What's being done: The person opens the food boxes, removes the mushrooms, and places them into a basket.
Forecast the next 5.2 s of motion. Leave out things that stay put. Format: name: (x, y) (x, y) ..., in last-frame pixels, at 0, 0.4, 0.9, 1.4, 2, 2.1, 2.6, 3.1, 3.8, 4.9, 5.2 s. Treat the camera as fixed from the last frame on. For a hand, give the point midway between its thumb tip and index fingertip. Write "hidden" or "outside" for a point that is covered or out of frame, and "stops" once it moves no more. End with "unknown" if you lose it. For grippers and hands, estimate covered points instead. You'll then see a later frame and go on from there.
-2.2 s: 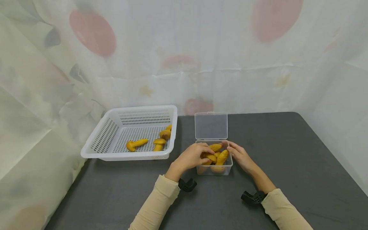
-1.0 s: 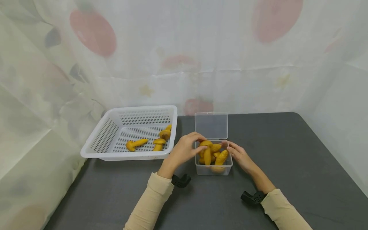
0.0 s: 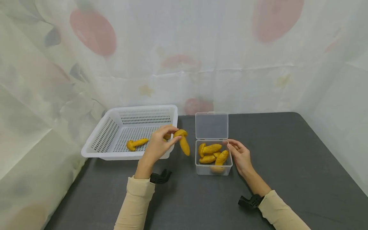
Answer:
slender yellow mushroom: (183, 141) (168, 138) (150, 136) (145, 142) stops
left hand: (176, 136) (158, 132) (140, 132) (136, 135) (145, 134) (147, 134) (162, 136) (177, 139) (193, 144) (216, 153) (219, 155)

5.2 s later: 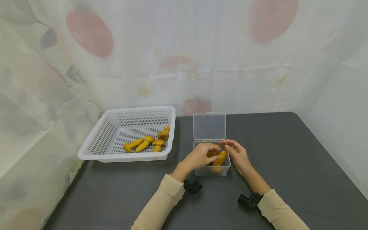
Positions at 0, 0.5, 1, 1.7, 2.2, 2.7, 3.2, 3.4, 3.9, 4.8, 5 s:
thick yellow mushroom: (219, 160) (220, 159) (219, 160) (217, 158) (215, 156) (212, 150) (204, 142) (200, 139) (187, 133) (163, 121) (159, 119)
left hand: (217, 156) (219, 157) (218, 158) (216, 157) (214, 152) (209, 146) (198, 138) (193, 135) (178, 128) (152, 117) (149, 115)

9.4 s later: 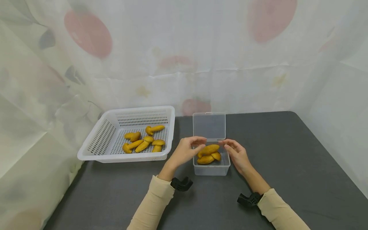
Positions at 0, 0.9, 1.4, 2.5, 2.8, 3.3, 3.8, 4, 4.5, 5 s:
plump yellow mushroom with wide cap: (209, 149) (211, 150) (210, 152) (208, 149) (207, 148) (200, 141) (190, 134) (185, 131) (174, 125) (164, 121)
left hand: (202, 144) (208, 148) (209, 152) (209, 149) (207, 145) (199, 135) (187, 127) (182, 125) (169, 118) (158, 114)

